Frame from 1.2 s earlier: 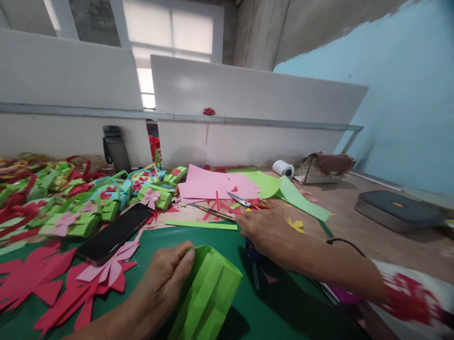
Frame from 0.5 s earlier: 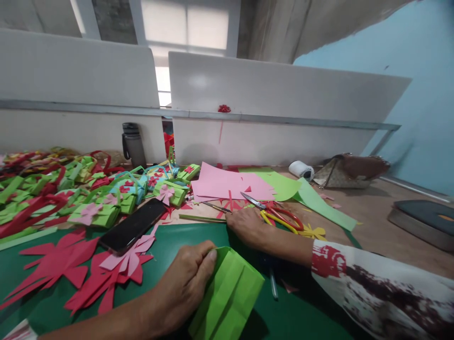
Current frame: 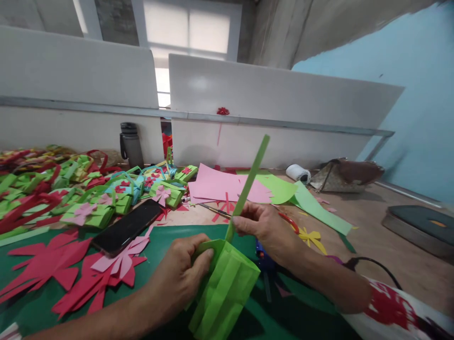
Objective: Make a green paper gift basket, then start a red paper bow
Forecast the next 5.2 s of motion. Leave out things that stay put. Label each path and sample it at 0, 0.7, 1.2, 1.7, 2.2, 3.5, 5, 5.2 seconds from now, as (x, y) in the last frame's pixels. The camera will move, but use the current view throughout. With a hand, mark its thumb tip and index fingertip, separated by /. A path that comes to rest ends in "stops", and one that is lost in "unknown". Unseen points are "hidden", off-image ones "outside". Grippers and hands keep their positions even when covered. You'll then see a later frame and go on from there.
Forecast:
green paper basket: (224, 288) (236, 279) (233, 277) (233, 277) (234, 280) (237, 283) (241, 273) (241, 273)
green paper strip: (248, 186) (292, 188) (296, 194) (292, 196) (297, 187) (308, 192) (258, 210) (256, 212)
left hand: (217, 247)/(214, 266) (230, 248)/(234, 255) (231, 246)/(236, 252) (230, 245)/(236, 257) (229, 246)/(234, 260) (231, 252)/(232, 255) (239, 250)/(239, 254) (237, 250)/(237, 254)
right hand: (229, 218)/(228, 219) (249, 225)/(243, 222) (246, 228)/(238, 224) (243, 229)/(239, 231) (243, 230)/(240, 233) (237, 246)/(225, 238) (242, 241)/(244, 250) (241, 244)/(250, 251)

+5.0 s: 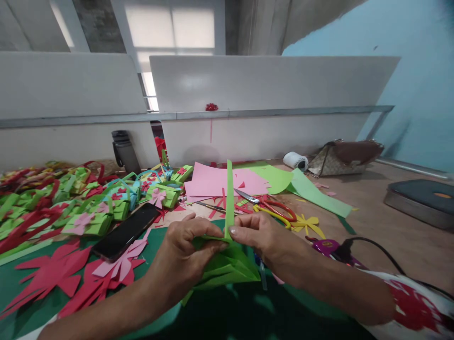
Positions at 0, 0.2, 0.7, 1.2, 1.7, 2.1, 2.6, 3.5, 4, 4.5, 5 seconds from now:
green paper basket: (227, 264) (227, 265) (231, 261) (223, 260) (227, 259) (230, 261) (229, 263) (229, 253) (226, 204) (222, 205) (208, 209)
green paper strip: (230, 200) (227, 203) (221, 212) hidden hidden hidden hidden hidden (180, 174) (176, 164) (159, 173)
left hand: (224, 242)/(225, 246) (223, 242)/(223, 246) (223, 243)/(225, 250) (223, 237)/(222, 246) (221, 233)/(225, 244) (223, 236)/(224, 253) (222, 237)/(228, 249) (221, 237)/(225, 247) (157, 174)/(163, 169) (190, 198)/(199, 179) (197, 196)/(203, 183)
right hand: (225, 233)/(229, 242) (225, 236)/(235, 242) (223, 238)/(235, 240) (231, 236)/(231, 247) (243, 241)/(233, 252) (244, 242)/(235, 254) (250, 250)/(243, 258) (239, 242)/(235, 251) (248, 191)/(248, 199) (244, 200)/(236, 197) (232, 216)/(229, 215)

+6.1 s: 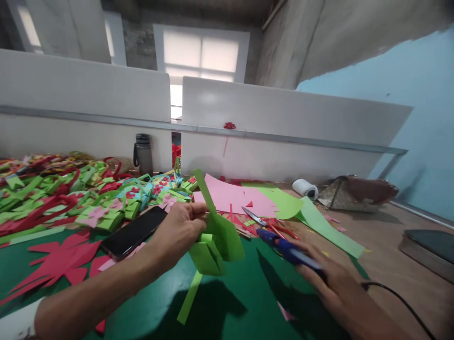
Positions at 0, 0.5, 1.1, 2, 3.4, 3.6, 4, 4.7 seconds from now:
green paper basket: (216, 246) (216, 263) (220, 268) (220, 268) (221, 270) (221, 270) (223, 271) (223, 265)
green paper strip: (206, 195) (210, 203) (212, 205) (213, 205) (214, 206) stops
blue hot glue gun: (291, 252) (277, 280) (263, 265) (263, 266) (269, 273) (271, 270) (271, 268) (281, 243)
left hand: (215, 226)/(227, 225) (219, 234)/(231, 225) (224, 233)/(232, 221) (225, 233)/(231, 218) (223, 234)/(228, 219) (224, 234)/(229, 219) (224, 236)/(229, 218) (227, 231)/(230, 218)
right hand: (298, 264)/(284, 253) (274, 302)/(253, 248) (269, 287)/(244, 240) (267, 287)/(243, 238) (269, 306)/(259, 262) (274, 294)/(258, 243) (279, 289)/(259, 237) (296, 266)/(279, 225)

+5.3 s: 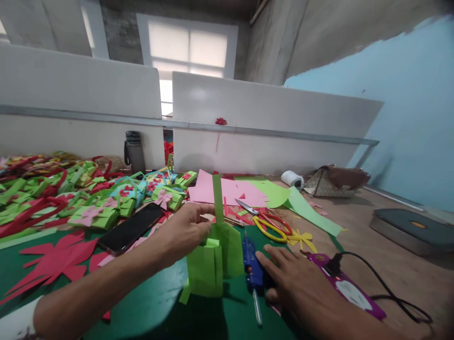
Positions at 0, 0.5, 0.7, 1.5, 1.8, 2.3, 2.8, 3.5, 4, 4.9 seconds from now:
green paper basket: (213, 261) (218, 285) (219, 289) (220, 286) (219, 288) (221, 289) (222, 287) stops
green paper strip: (218, 199) (229, 218) (229, 222) (229, 219) (231, 221) (240, 236) (236, 234) (235, 230) (237, 230) (229, 239)
left hand: (226, 225)/(231, 216) (229, 254)/(244, 242) (232, 258)/(246, 244) (225, 248)/(228, 248) (221, 252)/(231, 252) (221, 252)/(229, 251) (223, 254)/(225, 258) (219, 256)/(223, 259) (222, 254)/(225, 257) (224, 251)/(229, 259)
right hand: (272, 274)/(257, 255) (232, 211)/(220, 203) (233, 219)/(224, 214) (243, 237)/(230, 242) (247, 207)/(233, 212) (242, 231)/(240, 233) (238, 239)/(240, 239) (238, 233)/(238, 231) (239, 233)/(241, 231) (229, 244)/(229, 238)

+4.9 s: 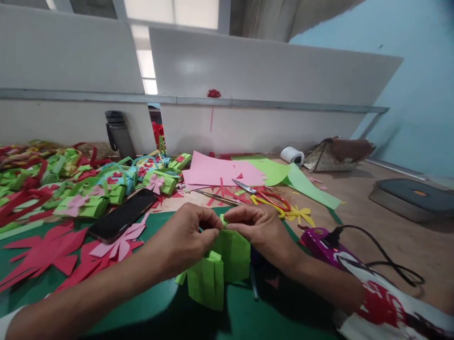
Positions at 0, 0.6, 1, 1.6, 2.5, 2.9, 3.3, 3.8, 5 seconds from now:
green paper basket: (216, 268) (217, 267) (217, 266) (214, 266) (213, 267) (213, 267) (213, 267) (215, 259) (219, 247)
green paper strip: (223, 221) (225, 221) (232, 221) (226, 226) (226, 224) (225, 224) (224, 224) (223, 220) (224, 211)
left hand: (218, 234)/(224, 242) (218, 236)/(223, 242) (217, 234)/(221, 241) (218, 235)/(221, 240) (220, 236)/(220, 239) (219, 236)/(220, 241) (219, 236)/(219, 241) (220, 232)/(218, 238) (224, 226)/(222, 232)
right hand: (223, 227)/(223, 220) (227, 222)/(231, 213) (237, 225)/(240, 221) (232, 226)/(231, 229) (233, 223)/(230, 231) (234, 224)/(230, 231) (233, 223)/(230, 230) (235, 211)/(235, 217) (228, 227)/(230, 229)

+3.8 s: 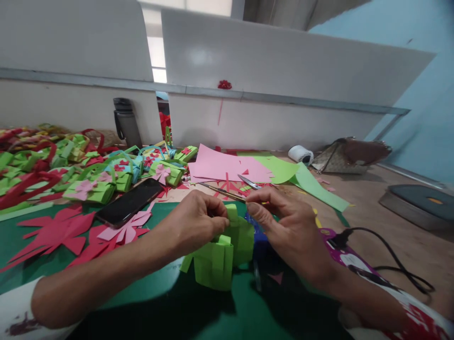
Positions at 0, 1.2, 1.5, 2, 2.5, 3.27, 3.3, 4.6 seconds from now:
green paper basket: (223, 251) (228, 240) (231, 237) (244, 236) (240, 236) (223, 238) (223, 238) (227, 242)
green paper strip: (232, 213) (234, 204) (237, 202) (244, 197) (251, 194) (229, 196) (229, 196) hidden
left hand: (228, 225)/(226, 230) (234, 220)/(232, 225) (238, 220)/(238, 226) (236, 209)/(239, 212) (228, 215)/(240, 217) (212, 220)/(220, 226) stops
right hand: (245, 205)/(245, 211) (237, 221)/(239, 223) (242, 216)/(241, 221) (245, 214)/(243, 222) (252, 219)/(244, 229) (234, 212)/(229, 229) (235, 213)/(228, 229) (234, 214)/(233, 230)

